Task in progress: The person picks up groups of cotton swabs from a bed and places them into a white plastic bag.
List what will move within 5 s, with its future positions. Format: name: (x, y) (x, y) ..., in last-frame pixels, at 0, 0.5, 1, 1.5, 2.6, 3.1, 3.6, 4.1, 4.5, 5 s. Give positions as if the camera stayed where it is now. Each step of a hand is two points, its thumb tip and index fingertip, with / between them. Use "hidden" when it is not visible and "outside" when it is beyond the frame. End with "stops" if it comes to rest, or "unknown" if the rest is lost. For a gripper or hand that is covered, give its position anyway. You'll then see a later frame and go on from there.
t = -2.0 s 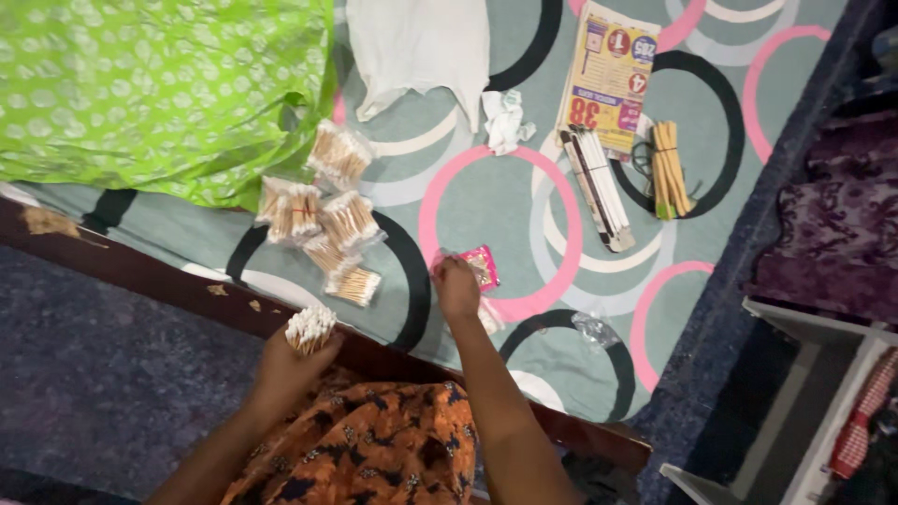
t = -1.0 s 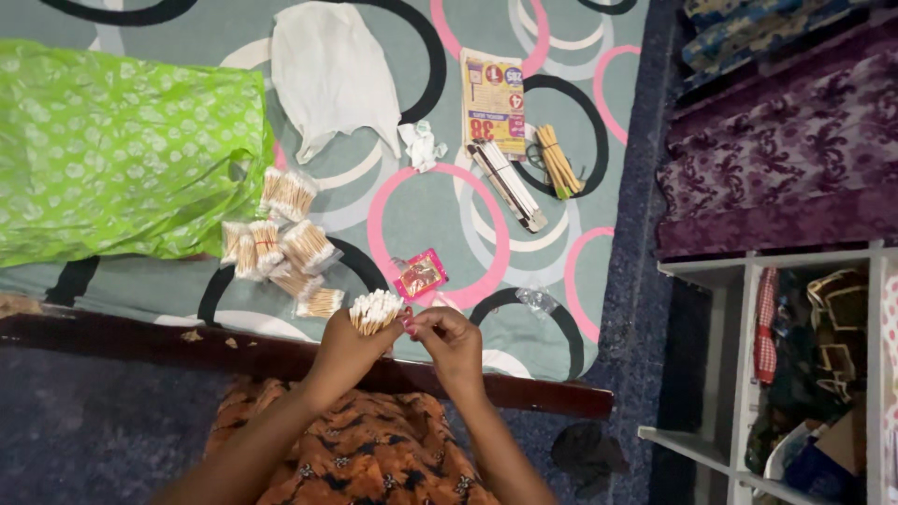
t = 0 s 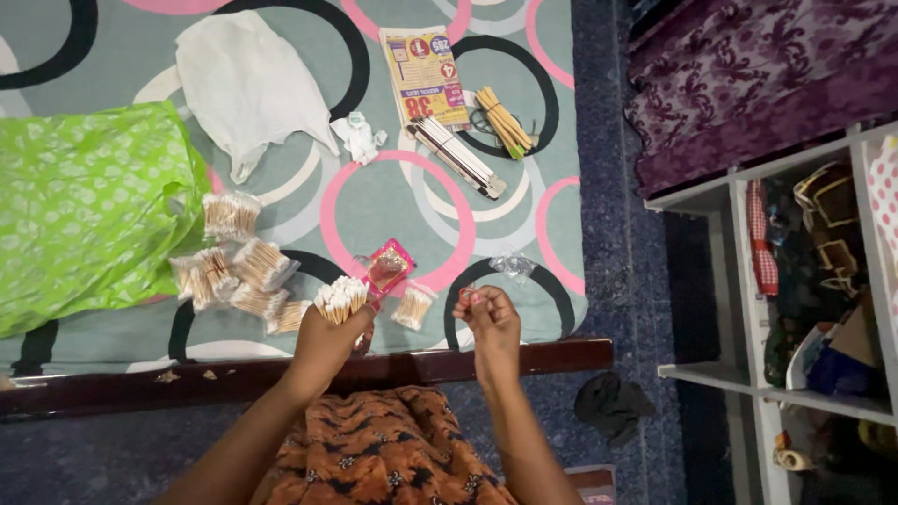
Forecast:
large bundle of cotton swabs: (341, 299) (387, 281) (392, 288) (386, 287) (419, 345) (393, 286) (396, 299) (399, 282) (408, 298) (326, 330)
red rubber bands: (467, 296) (436, 290) (425, 293) hidden hidden hidden hidden hidden hidden hidden
left hand: (372, 308)/(373, 314) (412, 292)/(405, 287) (417, 303)/(411, 296) (409, 301)/(405, 297) (410, 381)/(420, 365) (411, 314)/(416, 299) (410, 319)/(397, 273) (410, 306)/(386, 246) (388, 327)/(384, 261) (322, 353)/(306, 292)
right hand: (473, 295)/(470, 296) (445, 297)/(443, 286) (431, 301)/(431, 281) (470, 303)/(462, 312) (430, 372)/(407, 323) (477, 300)/(471, 314) (460, 283)/(449, 233) (431, 295)/(434, 266) (395, 320)/(391, 303) (402, 323)/(396, 325)

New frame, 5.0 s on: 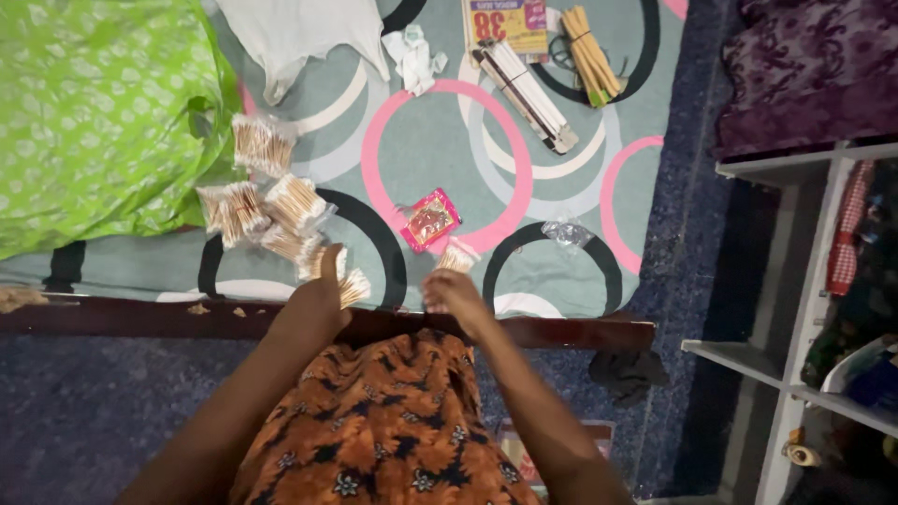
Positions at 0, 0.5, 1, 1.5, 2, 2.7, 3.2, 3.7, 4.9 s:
large bundle of cotton swabs: (351, 289) (334, 300) (358, 294) (346, 292) (323, 296) (325, 289) (362, 251) (369, 254) (283, 291)
pink packet of rubber bands: (429, 220) (429, 220) (429, 220) (429, 220) (436, 216) (406, 218) (400, 235) (407, 245) (384, 252)
left hand: (345, 313)/(332, 246) (326, 326)/(314, 263) (352, 319)/(344, 260) (346, 315)/(333, 297) (326, 315)/(318, 291) (333, 307)/(323, 281) (385, 266)/(396, 268) (388, 268)/(397, 254) (305, 299)/(310, 294)
right hand: (430, 283)/(423, 284) (407, 309)/(408, 309) (531, 263)/(532, 256) (502, 238)/(503, 236) (423, 229)/(417, 223) (411, 225)/(416, 222) (399, 250)/(401, 238) (406, 252)/(406, 237) (361, 316)/(367, 312)

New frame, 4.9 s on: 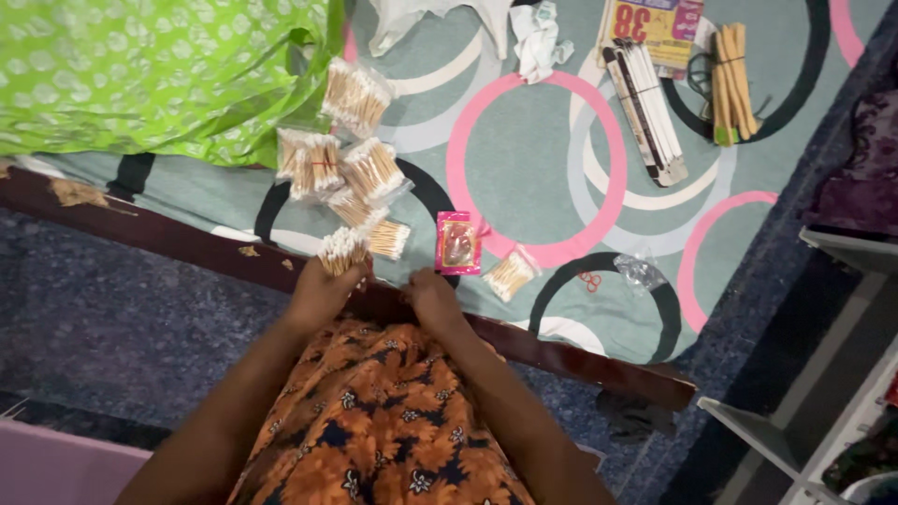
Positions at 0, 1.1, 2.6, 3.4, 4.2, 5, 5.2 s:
large bundle of cotton swabs: (342, 251) (499, 255) (556, 257) (542, 265) (535, 299) (537, 291) (521, 281)
left hand: (362, 265)/(367, 261) (513, 280)/(515, 285) (563, 294)/(570, 295) (512, 221)/(557, 250) (514, 248)/(537, 260) (550, 301)/(539, 260) (533, 276)/(515, 262)
right hand: (405, 290)/(412, 288) (594, 310)/(576, 315) (612, 286)/(625, 260) (538, 319)/(577, 257) (525, 346)/(555, 262) (553, 257)/(546, 266) (552, 264)/(538, 268)

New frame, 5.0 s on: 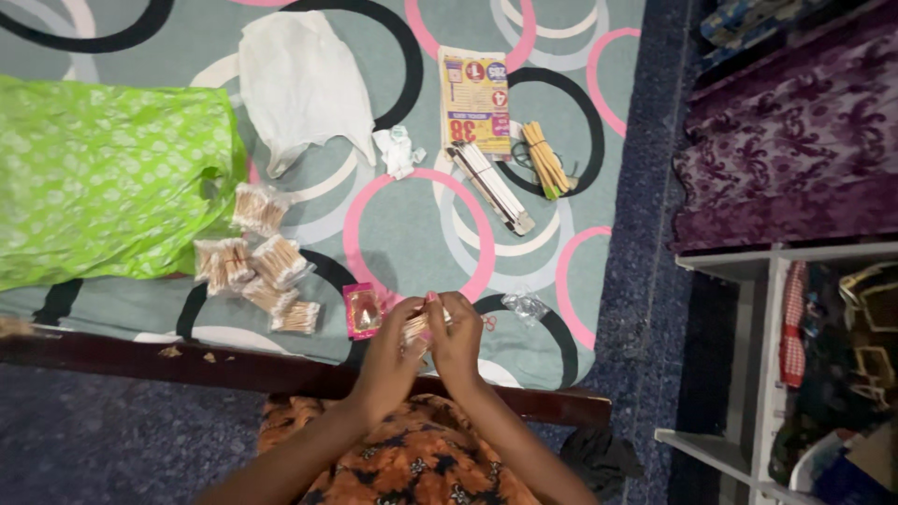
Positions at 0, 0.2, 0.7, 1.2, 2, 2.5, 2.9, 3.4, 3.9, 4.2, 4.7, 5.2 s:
large bundle of cotton swabs: (422, 328) (413, 326) (430, 324) (421, 322) (356, 290) (396, 296) (395, 270) (426, 296) (406, 282) hidden hidden hidden
white plastic bag: (305, 84) (305, 84) (305, 84) (305, 84) (305, 84) (305, 84) (307, 81) (369, 221) (408, 283) (384, 291) (238, 359) (184, 431)
clear packet of cotton swabs: (413, 337) (413, 337) (413, 337) (413, 337) (413, 337) (413, 337) (413, 337) (413, 337) (413, 337) (413, 337) (413, 337) (421, 319)
left hand: (428, 331)/(417, 302) (420, 318)/(407, 312) (412, 304)/(419, 327) (410, 307)/(417, 335) (324, 255)/(317, 266) (315, 198)/(308, 181) (298, 102)/(304, 86) (389, 216)/(403, 177) (394, 285)/(396, 247) (371, 283)/(359, 239) (197, 431)/(131, 374) (137, 489)/(90, 425)
right hand: (430, 298)/(430, 308) (431, 304)/(425, 312) (429, 312)/(427, 307) (426, 306)/(431, 318) (365, 280)/(363, 279) (405, 290)/(406, 289) (408, 262)/(403, 260) (426, 265)/(385, 252) (423, 281)/(422, 295) (427, 306)/(416, 283) (414, 316)/(419, 320) (413, 319)/(444, 323)

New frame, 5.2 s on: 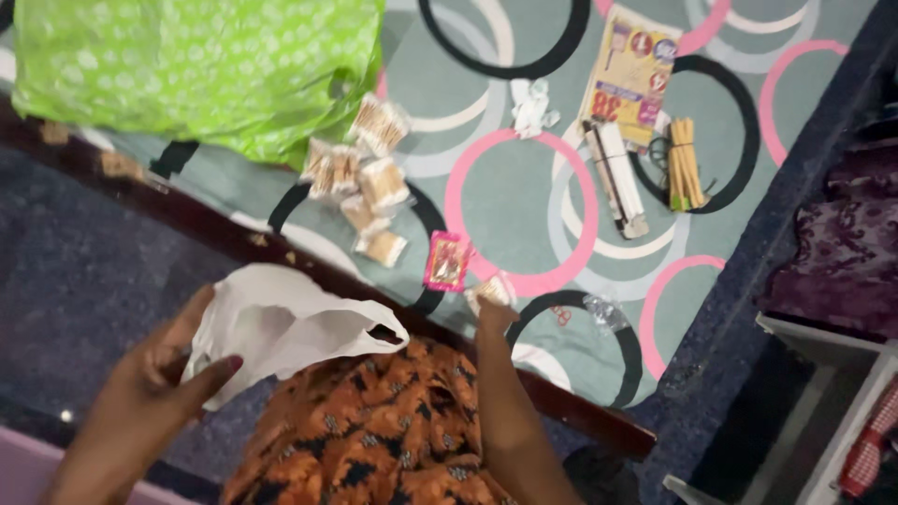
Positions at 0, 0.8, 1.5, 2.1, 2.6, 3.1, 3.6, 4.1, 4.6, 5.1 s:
white plastic bag: (283, 328) (241, 323) (298, 294) (314, 259) (306, 267) (303, 270) (293, 262) (305, 263) (283, 256) (277, 254)
clear packet of cotton swabs: (490, 293) (275, 316) hidden hidden hidden hidden hidden hidden hidden hidden
clear packet of cotton swabs: (383, 184) (383, 184) (383, 184) (397, 191) (347, 252) hidden hidden hidden hidden hidden
small banded bundle of cotton swabs: (342, 170) (342, 170) (342, 170) (342, 170) (342, 170) (354, 187) (434, 191) (466, 196) stops
left hand: (237, 365)/(210, 295) (246, 349)/(258, 273) (262, 340)/(264, 271) (266, 299)/(265, 242) (276, 299)/(270, 238) (275, 312)/(265, 244) (276, 309)/(267, 244) (281, 324)/(285, 262) stops
right hand: (479, 290)/(506, 303) (297, 329)/(302, 309) (336, 305)/(331, 283) (394, 198)/(414, 178) (367, 257)/(349, 236) (355, 179)/(380, 175) (433, 193)/(458, 183) (376, 203)/(398, 183) (382, 202)/(387, 198) (372, 233)/(384, 212)

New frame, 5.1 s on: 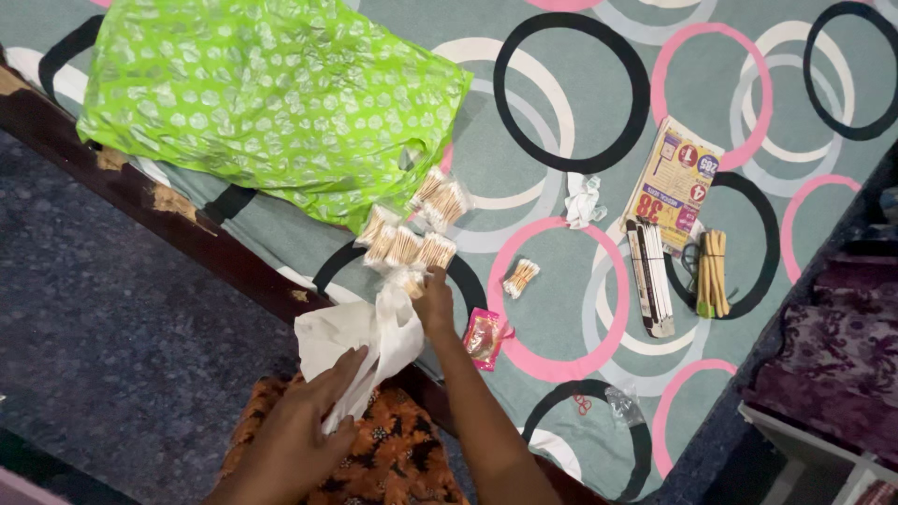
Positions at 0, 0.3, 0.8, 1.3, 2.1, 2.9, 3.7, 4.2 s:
white plastic bag: (362, 346) (365, 345) (374, 360) (353, 391) (358, 376) (370, 360) (356, 358) (345, 367)
clear packet of cotton swabs: (436, 254) (444, 255) (503, 271) (410, 399) hidden hidden hidden hidden
clear packet of cotton swabs: (410, 283) (433, 267) (480, 280) (403, 396) hidden hidden hidden hidden
clear packet of cotton swabs: (424, 321) (424, 321) (424, 321) (424, 321) (424, 321) (425, 254) (399, 248) (402, 356)
clear packet of cotton swabs: (394, 248) (394, 248) (394, 248) (394, 248) (394, 248) (394, 248) (381, 268) (363, 373)
left hand: (356, 424)/(362, 345) (349, 419)/(361, 339) (360, 425)/(365, 349) (341, 435)/(334, 349) (315, 424)/(315, 351) (347, 408)/(341, 326) (337, 406)/(327, 328) (337, 401)/(322, 326)
right hand: (412, 291)/(427, 270) (432, 257)/(445, 260) (478, 286)/(495, 257) (429, 398)/(427, 356) (415, 385)/(409, 368) (421, 259)/(417, 260) (380, 247)/(384, 246) (394, 406)/(368, 330)

